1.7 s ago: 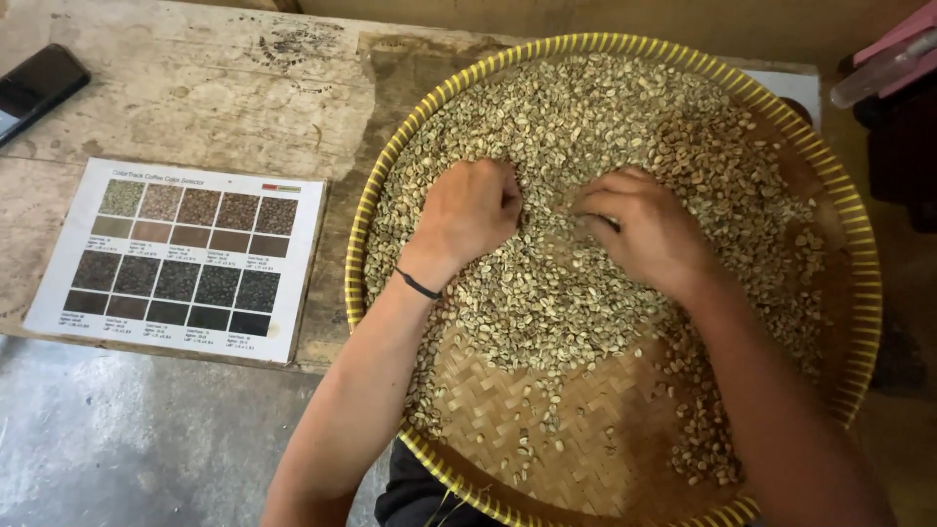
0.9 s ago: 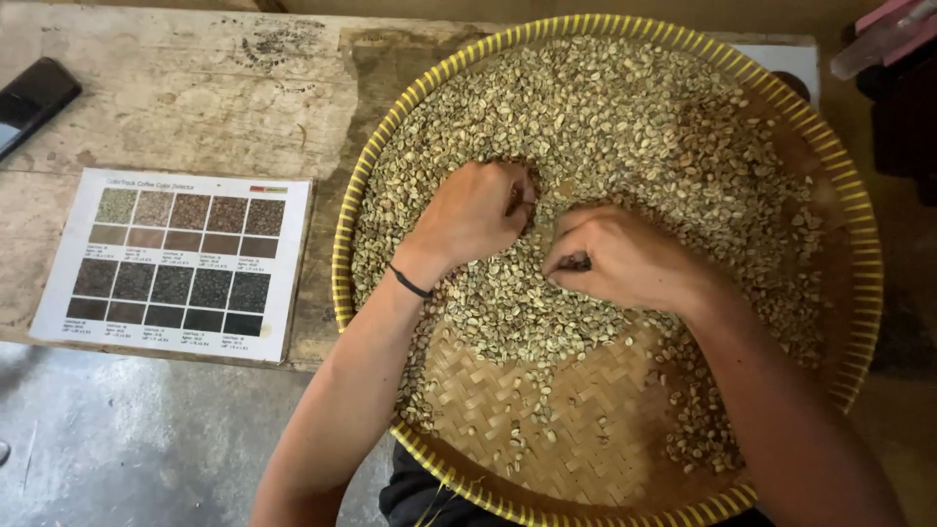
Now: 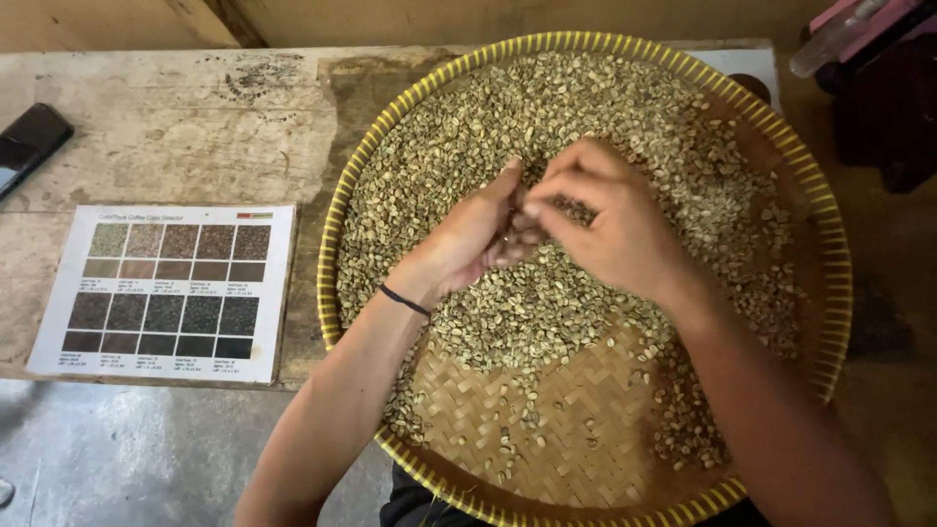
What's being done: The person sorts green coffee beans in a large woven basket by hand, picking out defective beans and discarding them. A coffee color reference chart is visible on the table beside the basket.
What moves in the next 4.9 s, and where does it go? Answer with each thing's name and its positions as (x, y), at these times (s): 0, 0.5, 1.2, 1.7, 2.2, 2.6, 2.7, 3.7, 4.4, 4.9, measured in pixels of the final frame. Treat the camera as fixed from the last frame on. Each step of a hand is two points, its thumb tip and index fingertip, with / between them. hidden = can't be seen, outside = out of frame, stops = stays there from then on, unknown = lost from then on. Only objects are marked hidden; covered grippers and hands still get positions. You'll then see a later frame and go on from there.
pile of green coffee beans: (553, 252) (553, 252) (553, 252) (553, 252) (553, 252) (553, 252) (553, 252) (552, 227) (566, 227) (564, 233)
left hand: (515, 165)/(553, 220) (505, 161)/(497, 201) (527, 182)/(528, 221) (531, 178)/(566, 218) (521, 180)/(516, 217) (523, 182)/(521, 215) (526, 182)/(527, 215) (446, 149)/(464, 149) (412, 134)/(425, 136) (446, 136)/(453, 153)
right hand: (541, 202)/(533, 205) (578, 246)/(575, 251) (564, 252)/(564, 253) (563, 216)/(557, 222) (581, 244)/(581, 247) (571, 248)/(581, 252) (572, 234)/(575, 244) (643, 113)/(624, 100) (447, 358)/(434, 272) (533, 345)/(490, 350)

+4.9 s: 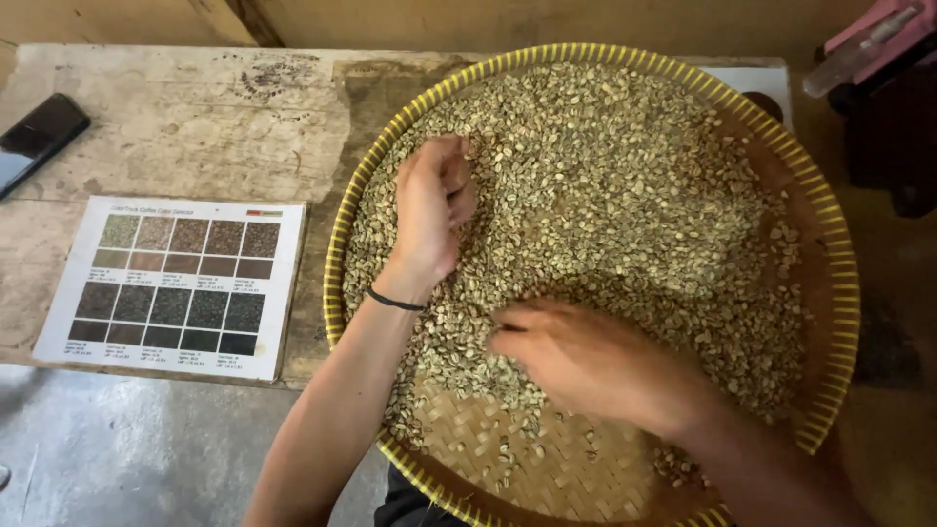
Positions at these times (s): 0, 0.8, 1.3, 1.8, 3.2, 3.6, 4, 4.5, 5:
left hand: (458, 141)/(464, 158) (521, 194)/(530, 188) (517, 196)/(524, 192) (523, 242)/(523, 236) (517, 238)/(521, 235) (520, 246)/(519, 245) (521, 185)/(529, 196) (554, 204)/(571, 210) (540, 203)/(567, 210)
right hand: (537, 352)/(493, 356) (617, 184)/(606, 174) (601, 193)/(604, 188) (609, 194)/(605, 186) (586, 207)/(575, 194) (598, 194)/(591, 182) (586, 204)/(578, 198) (563, 223)/(550, 216) (569, 225)/(555, 218)

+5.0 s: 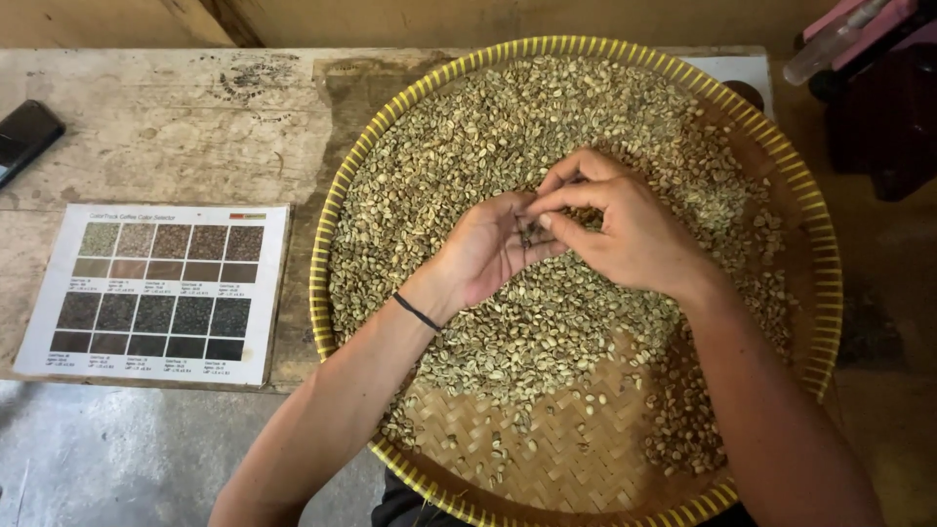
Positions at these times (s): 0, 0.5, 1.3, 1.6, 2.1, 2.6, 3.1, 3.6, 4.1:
pile of green coffee beans: (556, 266) (556, 266) (556, 266) (556, 266) (556, 266) (529, 245) (518, 251) (543, 253) (555, 240)
left hand: (524, 199)/(552, 206) (521, 188)/(497, 221) (530, 197)/(512, 221) (530, 198)/(515, 220) (527, 191)/(567, 222) (370, 133)/(387, 156) (371, 125)/(359, 123) (369, 131)/(383, 133) (459, 189)/(484, 198)
right hand: (553, 221)/(538, 214) (634, 271)/(625, 270) (637, 263)/(626, 259) (624, 265)/(621, 264) (550, 234)/(549, 231) (588, 161)/(574, 117) (427, 296)/(406, 239) (455, 376)/(420, 339) (575, 262)/(562, 250)

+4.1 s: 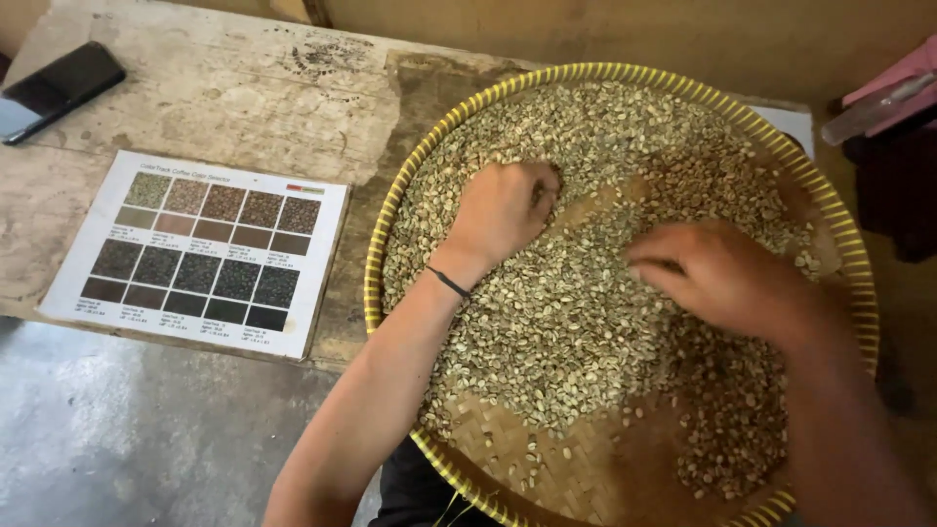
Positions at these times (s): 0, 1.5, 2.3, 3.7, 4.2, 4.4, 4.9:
left hand: (532, 191)/(554, 203) (571, 164)/(574, 183) (601, 214)/(617, 212) (641, 327)/(651, 326) (613, 222)/(626, 234) (607, 207)/(616, 224) (606, 214)/(621, 221)
right hand: (640, 276)/(623, 263) (586, 324)/(580, 315) (637, 227)/(636, 218) (677, 223)/(671, 228) (702, 198)/(699, 197) (666, 218)/(658, 219) (633, 236)/(631, 231)

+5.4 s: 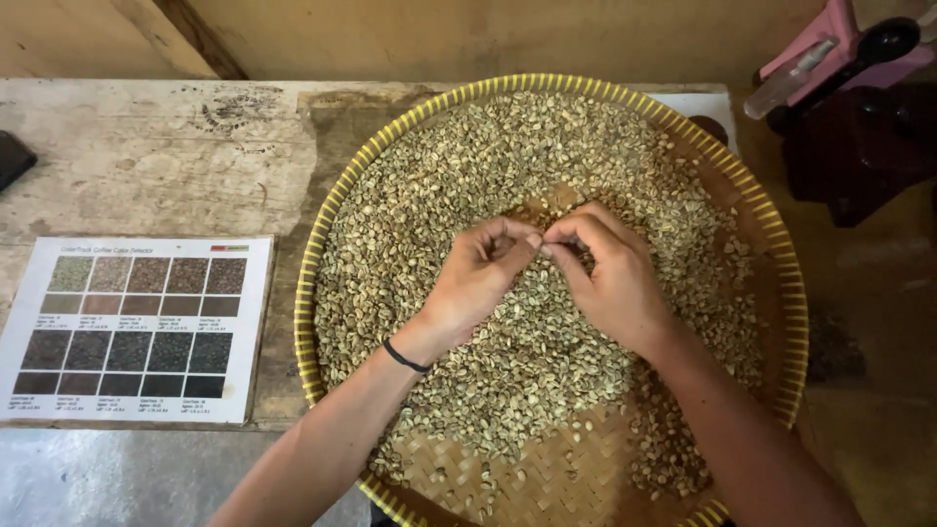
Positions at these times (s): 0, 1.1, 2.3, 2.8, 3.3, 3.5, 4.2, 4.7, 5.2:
left hand: (541, 237)/(550, 239) (516, 226)/(537, 264) (488, 199)/(547, 229) (487, 199)/(555, 229) (490, 203)/(513, 231) (494, 203)/(485, 231) outside outside (790, 220)/(836, 211)
right hand: (554, 244)/(551, 240) (539, 251)/(541, 255) (539, 247)/(537, 239) (564, 230)/(554, 222) (563, 235)/(559, 226) (559, 235)/(559, 229) (819, 191)/(779, 195) outside outside

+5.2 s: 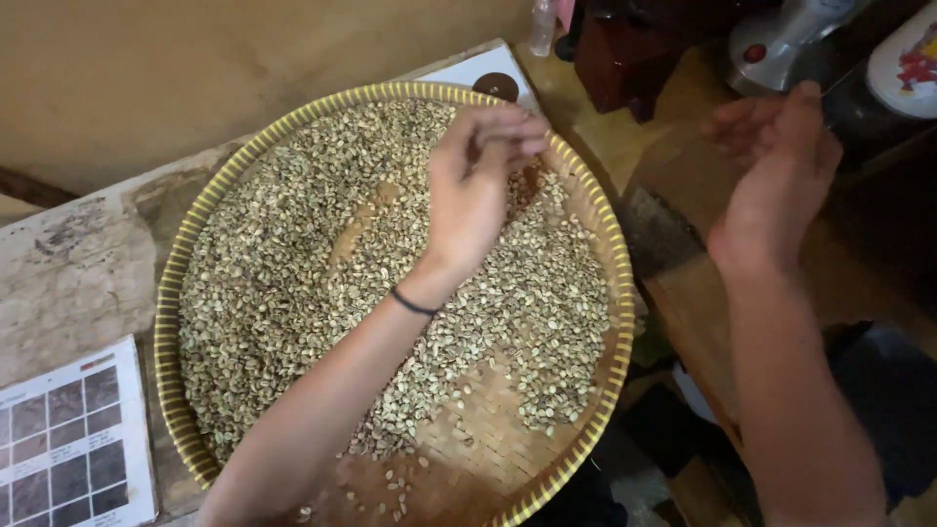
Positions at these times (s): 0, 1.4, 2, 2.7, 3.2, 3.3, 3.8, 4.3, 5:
single pale coffee bean: hidden (400, 232) (363, 263) (366, 268) (367, 269) (369, 269) (381, 272) (379, 271) hidden
left hand: (506, 143)/(531, 121) (370, 268)/(368, 242) (351, 273)/(355, 262) (358, 275)/(365, 270) (365, 282)/(368, 269) (363, 281)/(367, 270) (376, 287)/(380, 278) (375, 285)/(373, 275) (234, 254)/(220, 228)
right hand: (808, 94)/(734, 117) (404, 233)/(399, 222) (372, 262)/(366, 266) (379, 272)/(369, 273) (381, 273)/(370, 272) (382, 273)/(374, 273) (391, 272)/(381, 276) (387, 273)/(383, 269) (416, 229)/(401, 223)

